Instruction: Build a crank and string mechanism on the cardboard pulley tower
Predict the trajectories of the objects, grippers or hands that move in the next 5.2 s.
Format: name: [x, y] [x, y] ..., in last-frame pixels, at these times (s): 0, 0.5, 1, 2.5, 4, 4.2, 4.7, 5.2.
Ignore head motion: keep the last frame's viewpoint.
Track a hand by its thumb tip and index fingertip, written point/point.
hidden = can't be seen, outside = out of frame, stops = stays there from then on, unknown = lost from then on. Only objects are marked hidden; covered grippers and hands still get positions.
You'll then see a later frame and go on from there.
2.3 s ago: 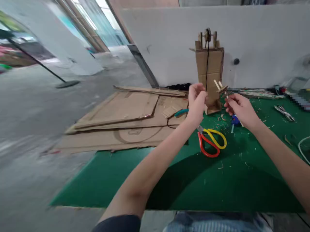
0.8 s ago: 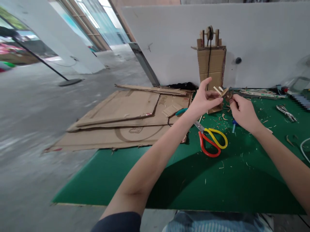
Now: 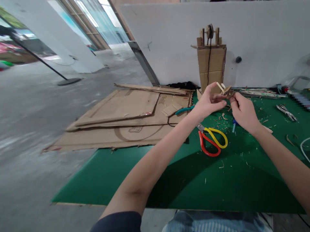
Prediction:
cardboard disc crank with wooden sticks: [227, 92] [226, 93] [227, 93] [225, 89] [226, 88] [226, 87] [225, 89] [222, 88]
left hand: [226, 103]/[220, 82] [228, 103]/[222, 86] [229, 103]/[223, 84] [228, 94]/[228, 96] [229, 92]/[228, 97] [228, 92]/[228, 97] [229, 95]/[227, 100] [224, 92]/[220, 96]
right hand: [231, 99]/[231, 105] [229, 99]/[227, 104] [228, 100]/[226, 104] [225, 97]/[225, 106] [224, 99]/[223, 109] [225, 100]/[224, 109] [225, 101]/[222, 108] [221, 102]/[219, 107]

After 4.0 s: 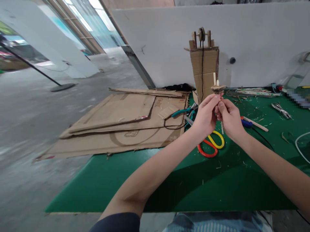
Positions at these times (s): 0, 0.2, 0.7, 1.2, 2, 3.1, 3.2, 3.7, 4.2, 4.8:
left hand: [221, 93]/[221, 98] [220, 94]/[221, 98] [222, 96]/[220, 101] [217, 94]/[214, 98] [221, 95]/[216, 101] [223, 98]/[217, 103] [223, 99]/[217, 103] [224, 98]/[218, 103] [224, 98]/[219, 103] [221, 100]/[219, 102]
right hand: [218, 100]/[217, 110] [218, 101]/[218, 110] [218, 102]/[216, 109] [215, 103]/[213, 108] [221, 94]/[220, 87] [220, 99]/[220, 91] [220, 99]/[220, 91] [222, 99]/[221, 92] [222, 99]/[222, 92] [223, 95]/[221, 93]

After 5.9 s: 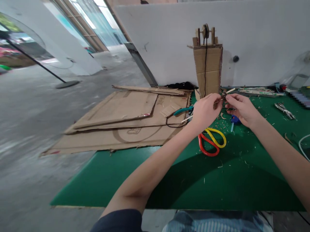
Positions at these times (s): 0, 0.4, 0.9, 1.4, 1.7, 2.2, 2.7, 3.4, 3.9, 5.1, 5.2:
cardboard disc crank with wooden sticks: [224, 97] [224, 98] [218, 94] [215, 95] [216, 98] [221, 105] stops
left hand: [220, 102]/[221, 102] [220, 102]/[221, 102] [212, 100]/[213, 100] [210, 101]/[210, 102] [211, 103]/[211, 105] [213, 109]/[216, 110] stops
right hand: [225, 96]/[226, 99] [224, 95]/[226, 101] [241, 115]/[242, 114] [245, 121]/[244, 112] [236, 127]/[235, 118] [235, 127]/[235, 123] [235, 128]/[236, 123] [235, 128]/[238, 125] [234, 127]/[234, 121] [234, 128]/[234, 122] [234, 128]/[233, 120]

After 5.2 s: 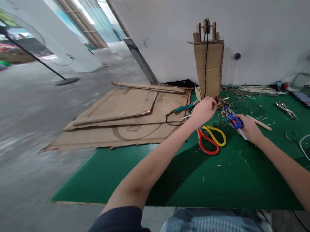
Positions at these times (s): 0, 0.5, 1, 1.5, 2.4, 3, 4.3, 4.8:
right hand: [234, 126]/[233, 119] [234, 126]/[239, 124] [234, 125]/[233, 118] [233, 126]/[234, 120] [235, 126]/[238, 123] [234, 125]/[235, 120] [236, 126]/[238, 123] [236, 126]/[236, 121]

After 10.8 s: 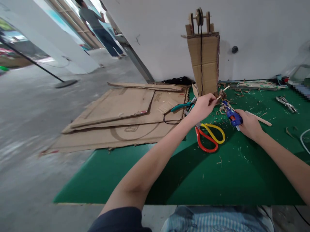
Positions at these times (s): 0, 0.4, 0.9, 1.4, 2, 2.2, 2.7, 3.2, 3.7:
left hand: [215, 101]/[216, 104] [214, 98]/[214, 103] [215, 101]/[216, 104] [215, 99]/[214, 105] [216, 102]/[215, 106] [216, 102]/[215, 107] [214, 102]/[213, 103] [214, 99]/[211, 99] [213, 98]/[209, 97]
right hand: [235, 120]/[233, 112] [236, 119]/[235, 112] [237, 119]/[236, 115] [238, 120]/[239, 118] [237, 120]/[236, 115] [236, 120]/[237, 117] [236, 121]/[233, 113] [236, 120]/[233, 113] [238, 121]/[235, 115]

